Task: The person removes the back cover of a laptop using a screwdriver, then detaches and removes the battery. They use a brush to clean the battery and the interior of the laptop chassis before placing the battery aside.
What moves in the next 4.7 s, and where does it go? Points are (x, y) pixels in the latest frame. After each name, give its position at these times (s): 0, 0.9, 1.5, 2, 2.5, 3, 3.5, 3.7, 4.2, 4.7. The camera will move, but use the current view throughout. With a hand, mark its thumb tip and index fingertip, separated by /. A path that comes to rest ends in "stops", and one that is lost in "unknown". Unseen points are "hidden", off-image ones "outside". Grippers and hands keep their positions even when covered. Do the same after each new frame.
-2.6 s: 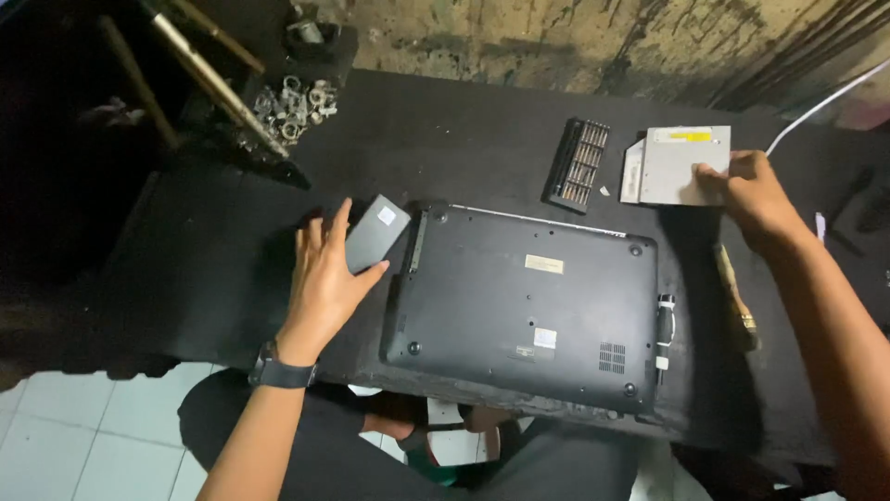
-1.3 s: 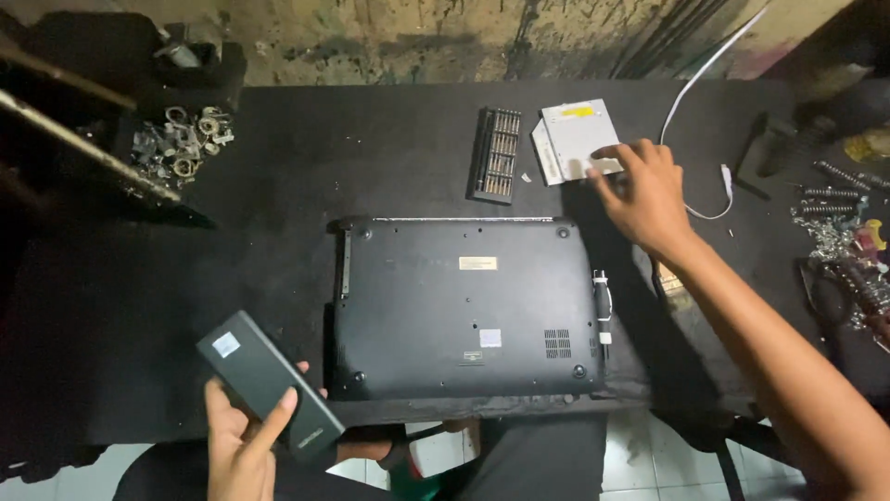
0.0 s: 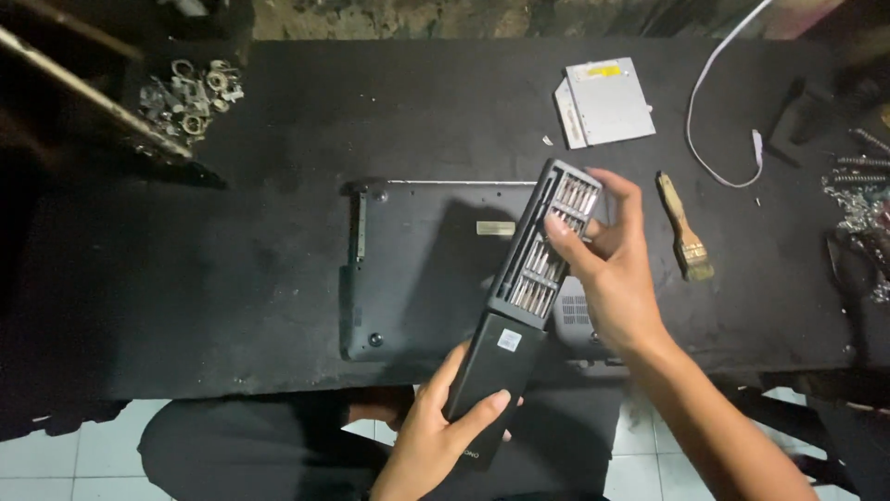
dark gray screwdriver kit sleeve: (491, 388) (485, 368) (268, 268) (277, 266) stops
black and white screwdriver: (624, 280) (624, 280) (624, 280) (624, 280) (690, 222) (658, 172) (638, 179) (638, 177) (639, 175) (647, 173)
left hand: (504, 391)/(499, 338) (498, 357)/(487, 315) (289, 258)/(232, 221) (304, 264)/(255, 222) (453, 264)/(418, 194) (456, 257)/(421, 196) stops
right hand: (555, 225)/(586, 179) (535, 315)/(522, 260) (644, 292)/(683, 247) (632, 295)/(638, 261) (677, 237)/(752, 183) (645, 176)/(717, 145) (609, 185)/(686, 154) (607, 182)/(693, 153) (606, 182)/(699, 151) (617, 180)/(709, 145)

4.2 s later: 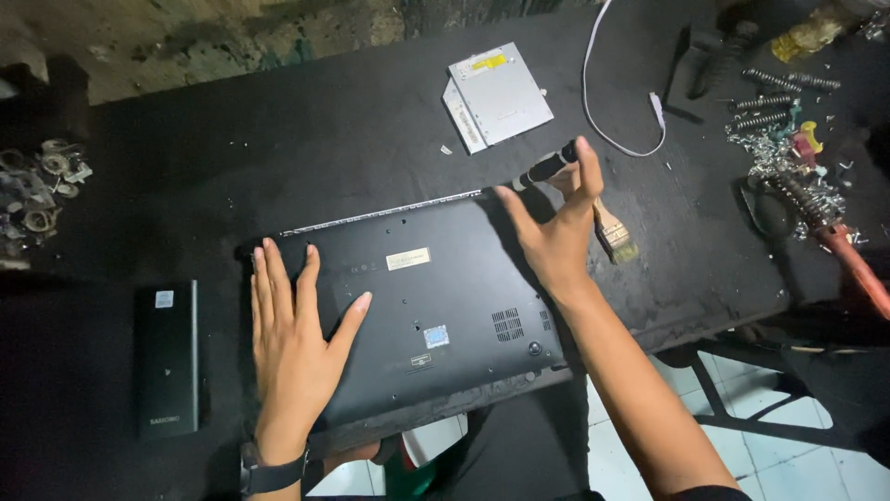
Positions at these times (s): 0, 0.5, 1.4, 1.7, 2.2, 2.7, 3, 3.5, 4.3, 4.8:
black and white screwdriver: (540, 170) (547, 166) (552, 161) (549, 166) (546, 166) (423, 162) (424, 166) (409, 188) (294, 180) (296, 213)
left hand: (364, 304)/(310, 247) (365, 304)/(311, 246) (366, 301)/(312, 245) (365, 303)/(311, 246) (364, 302)/(309, 245) (361, 305)/(301, 253) (357, 306)/(302, 253) (349, 313)/(267, 255) (341, 316)/(275, 260) (341, 313)/(274, 259)
right hand: (503, 188)/(579, 145) (514, 185)/(588, 137) (527, 182)/(593, 130) (513, 184)/(590, 139) (525, 184)/(581, 139) (410, 194)/(434, 131) (410, 201)/(425, 130) (389, 219)/(391, 162) (277, 217)/(266, 143) (291, 240)/(250, 194)

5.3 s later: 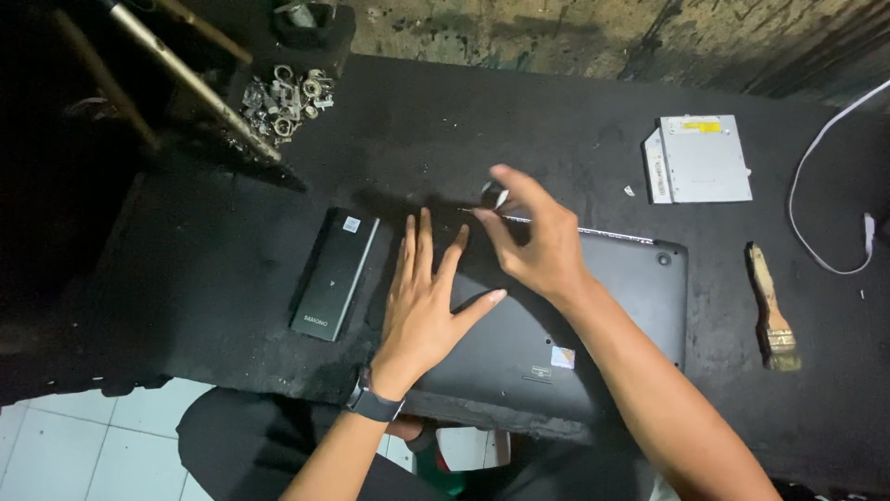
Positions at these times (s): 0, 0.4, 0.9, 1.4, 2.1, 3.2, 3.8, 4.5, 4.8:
black and white screwdriver: (492, 196) (466, 194) (430, 184) (496, 157) (613, 280) (565, 349) (569, 348) (749, 372) (734, 372)
right hand: (486, 215)/(494, 167) (461, 213)/(490, 173) (433, 211)/(431, 155) (476, 182)/(532, 111) (579, 299)/(667, 248) (551, 353)/(582, 337) (546, 353)/(590, 339) (705, 372)/(810, 382) (687, 375)/(793, 378)

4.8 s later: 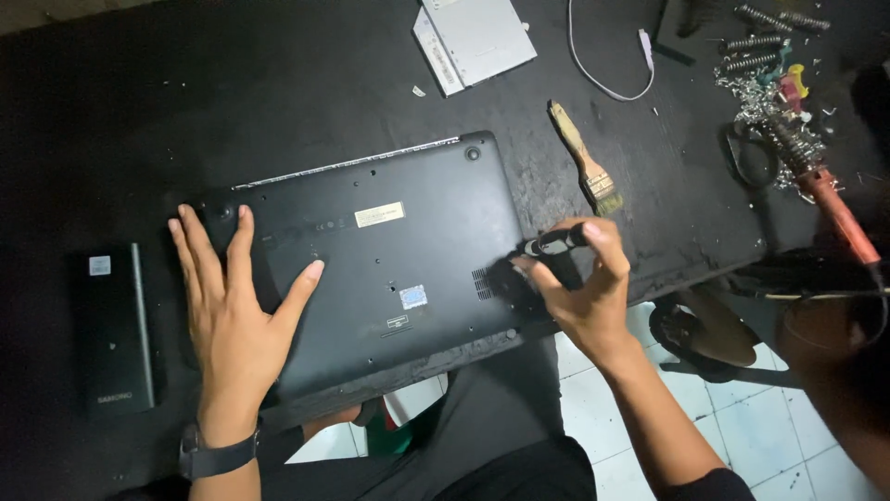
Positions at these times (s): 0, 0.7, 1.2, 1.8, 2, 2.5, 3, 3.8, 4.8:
black and white screwdriver: (551, 244) (603, 272) (573, 307) (564, 302) (562, 314) (495, 333) (477, 348) (353, 387) (203, 441)
left hand: (312, 272)/(243, 207) (313, 272)/(245, 209) (314, 270)/(246, 208) (314, 269)/(242, 206) (313, 267)/(241, 205) (312, 268)/(238, 208) (312, 269)/(232, 213) (253, 290)/(233, 240) (185, 480)/(166, 326)
right hand: (523, 261)/(587, 231) (561, 287)/(659, 258) (543, 314)/(612, 304) (542, 314)/(592, 297) (521, 319)/(569, 295) (475, 341)/(523, 335) (449, 352)/(503, 349) (372, 383)/(333, 397) (222, 431)/(167, 454)

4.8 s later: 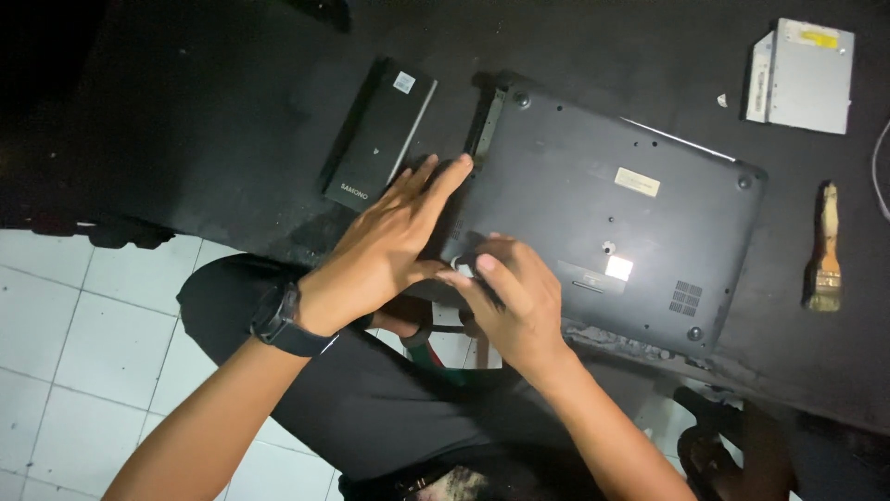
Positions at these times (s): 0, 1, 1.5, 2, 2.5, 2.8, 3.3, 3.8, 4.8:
black and white screwdriver: (467, 267) (503, 146) (487, 161) outside (547, 29) (540, 29) outside (544, 110) (498, 144)
left hand: (459, 287)/(470, 161) (453, 290)/(462, 166) (454, 287)/(455, 172) (566, 237)/(555, 144) (580, 197)/(554, 135) (578, 205)/(552, 140) (577, 205)/(562, 135) (527, 240)/(492, 173) (546, 237)/(491, 173)
right hand: (450, 271)/(485, 257) (485, 168)/(533, 113) (475, 175)/(498, 136) (566, 22)/outside (523, 63)/outside (517, 69)/outside (568, 17)/outside (504, 104)/(512, 77) (488, 140)/(483, 125)

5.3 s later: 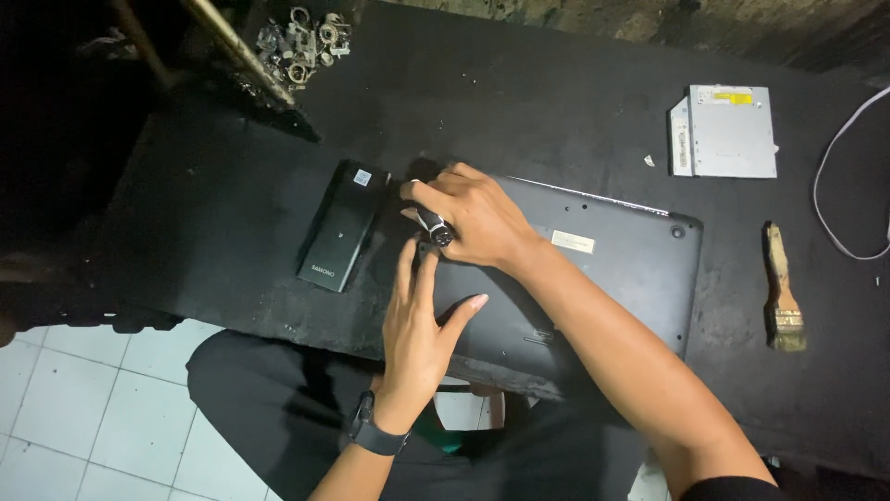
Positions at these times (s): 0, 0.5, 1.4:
black and white screwdriver: (432, 223) (433, 223) (678, 200)
black laptop back cover: (549, 280) (549, 280) (587, 264)
left hand: (483, 296)/(436, 245) (484, 296)/(436, 245) (470, 269)/(476, 241)
right hand: (434, 217)/(411, 202) (438, 217)/(405, 196) (623, 155)/(617, 130)

